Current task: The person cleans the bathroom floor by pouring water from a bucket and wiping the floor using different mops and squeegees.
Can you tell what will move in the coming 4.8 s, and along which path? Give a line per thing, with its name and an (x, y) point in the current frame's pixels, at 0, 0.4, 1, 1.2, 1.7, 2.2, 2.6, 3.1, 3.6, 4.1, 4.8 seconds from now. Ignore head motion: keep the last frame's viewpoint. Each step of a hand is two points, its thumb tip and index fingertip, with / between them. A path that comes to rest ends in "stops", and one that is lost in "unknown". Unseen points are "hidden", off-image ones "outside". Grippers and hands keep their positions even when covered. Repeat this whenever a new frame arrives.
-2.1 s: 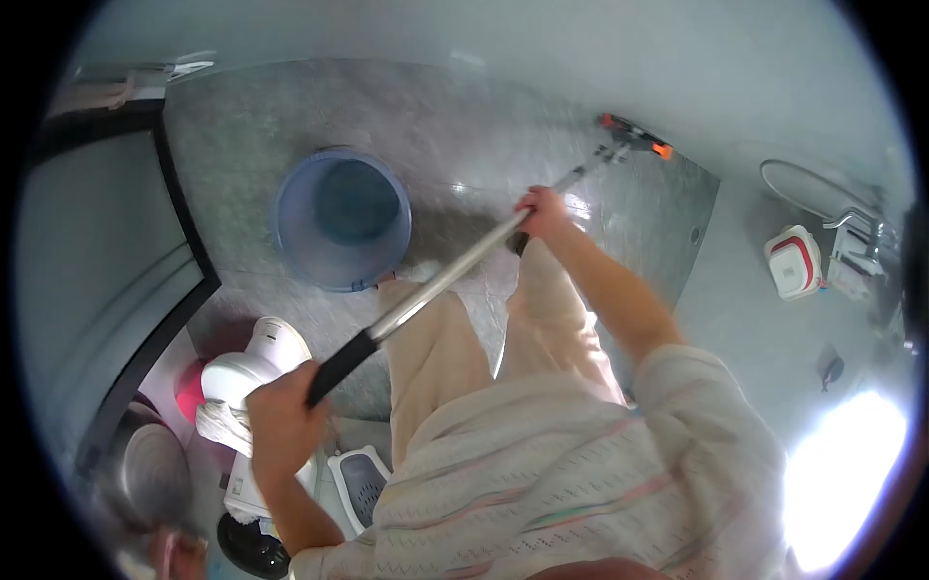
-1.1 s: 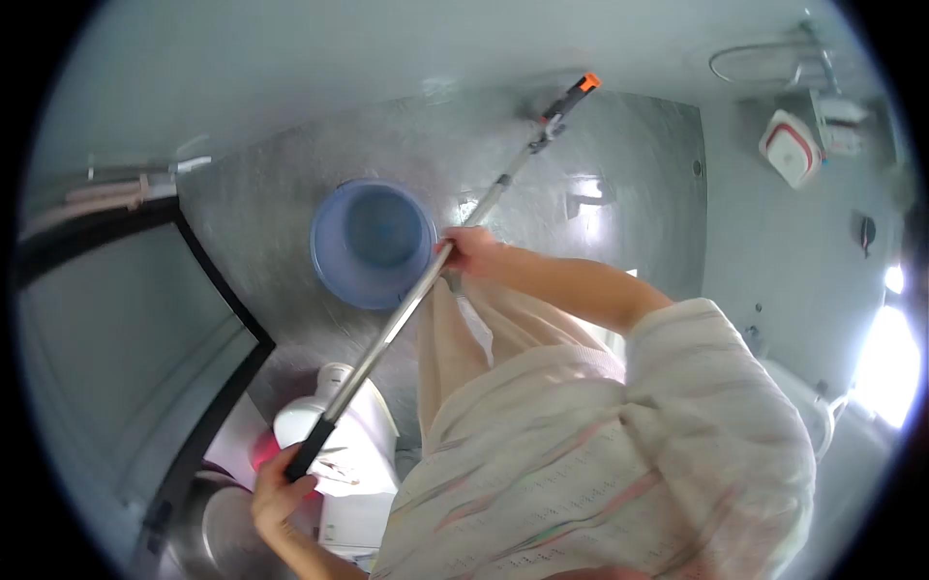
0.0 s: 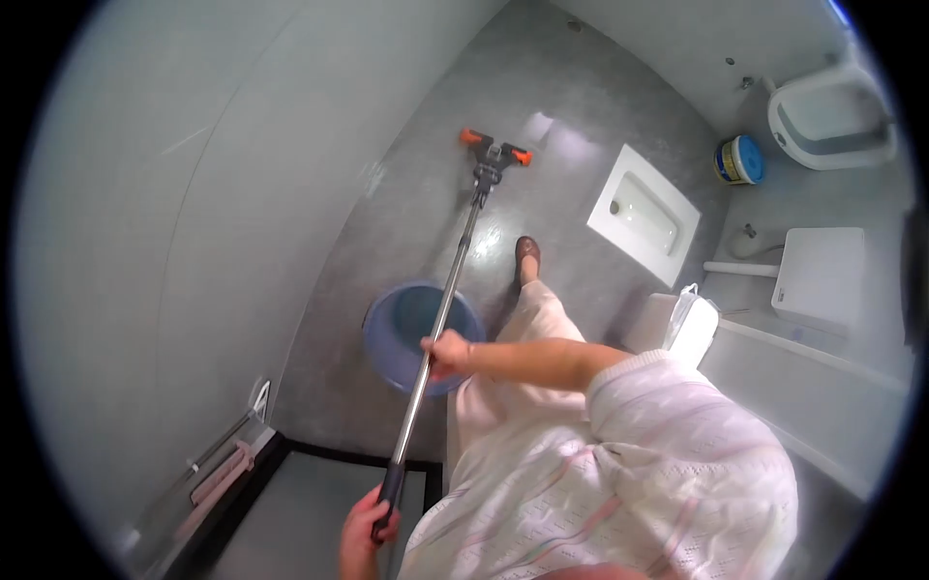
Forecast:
long-handled mop with orange and black head: (451, 283) (568, 91) (613, 69) (589, 24) (656, 60) (678, 41) (653, 14) (687, 76) (736, 98) (699, 65) (668, 48)
left hand: (386, 502)/(393, 481) (575, 146)/(575, 153) (617, 138)/(634, 129) (586, 53)/(595, 48) (681, 111)/(684, 116) (652, 53)/(652, 56) (628, 14)/(629, 14) (693, 85)/(693, 87) (743, 102)/(744, 103) (686, 80)/(681, 85) (646, 55)/(644, 57)
right hand: (423, 339)/(426, 351) (562, 136)/(556, 148) (663, 175)/(668, 189) (618, 63)/(622, 75) (752, 138)/(757, 153) (796, 126)/(796, 126) (750, 96)/(752, 102) (785, 195)/(788, 205) (836, 226)/(840, 226) (787, 102)/(791, 114) (734, 114)/(737, 121)

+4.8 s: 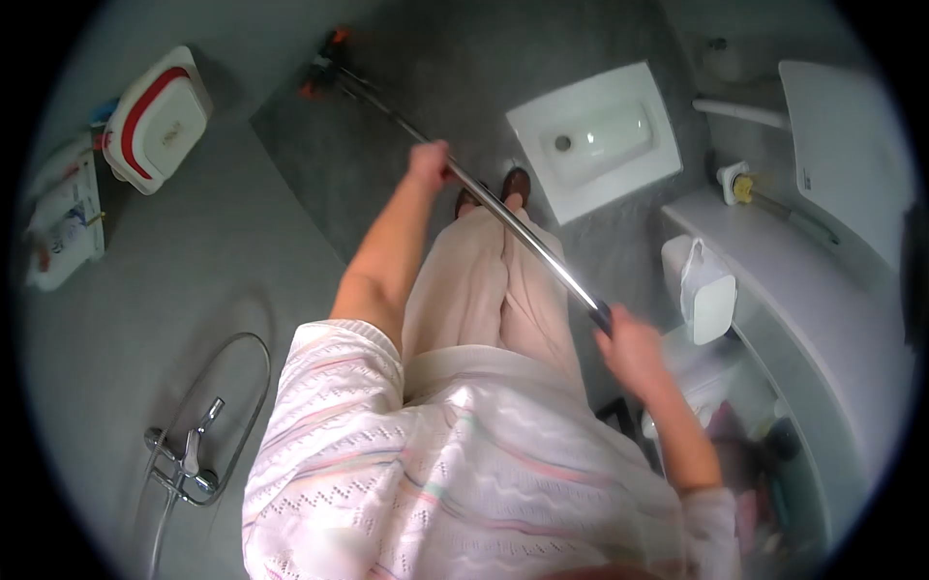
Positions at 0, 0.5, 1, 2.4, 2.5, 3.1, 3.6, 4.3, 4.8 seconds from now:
long-handled mop with orange and black head: (462, 174) (612, 257) (671, 318) (567, 320) (531, 315) (666, 350) (661, 371) (685, 354) (758, 312)
left hand: (450, 146)/(452, 152) (612, 237)/(609, 241) (682, 314)/(679, 318) (546, 281)/(547, 285) (497, 270)/(500, 273) (656, 315)/(653, 319) (655, 339)/(655, 340) (679, 322)/(682, 326) (644, 343)/(645, 340)
right hand: (607, 344)/(619, 334) (728, 432)/(734, 420) (753, 476)/(757, 466) (657, 425)/(657, 421) (623, 404)/(622, 399) (747, 457)/(749, 450) (746, 457)/(748, 450) (800, 438)/(805, 422) (857, 451)/(853, 456)

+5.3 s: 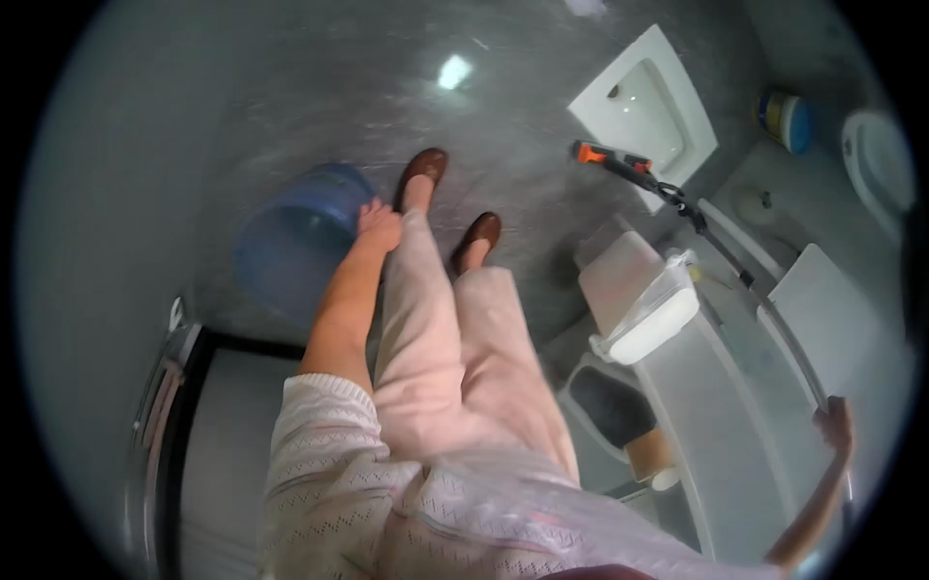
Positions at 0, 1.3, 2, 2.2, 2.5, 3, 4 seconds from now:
long-handled mop with orange and black head: (755, 290) (786, 331) (796, 310) (769, 322) (694, 304) (409, 352) (553, 319)
blue plastic bucket: (305, 241) (308, 146) hidden outside outside outside outside
left hand: (394, 230)/(393, 223) (290, 221)/(282, 208) outside unknown
right hand: (823, 418)/(826, 422) (800, 412)/(804, 408) (801, 413)/(804, 410) (770, 434)/(768, 435) (702, 507)/(678, 531) (315, 374)/(287, 394) (510, 279)/(511, 280)

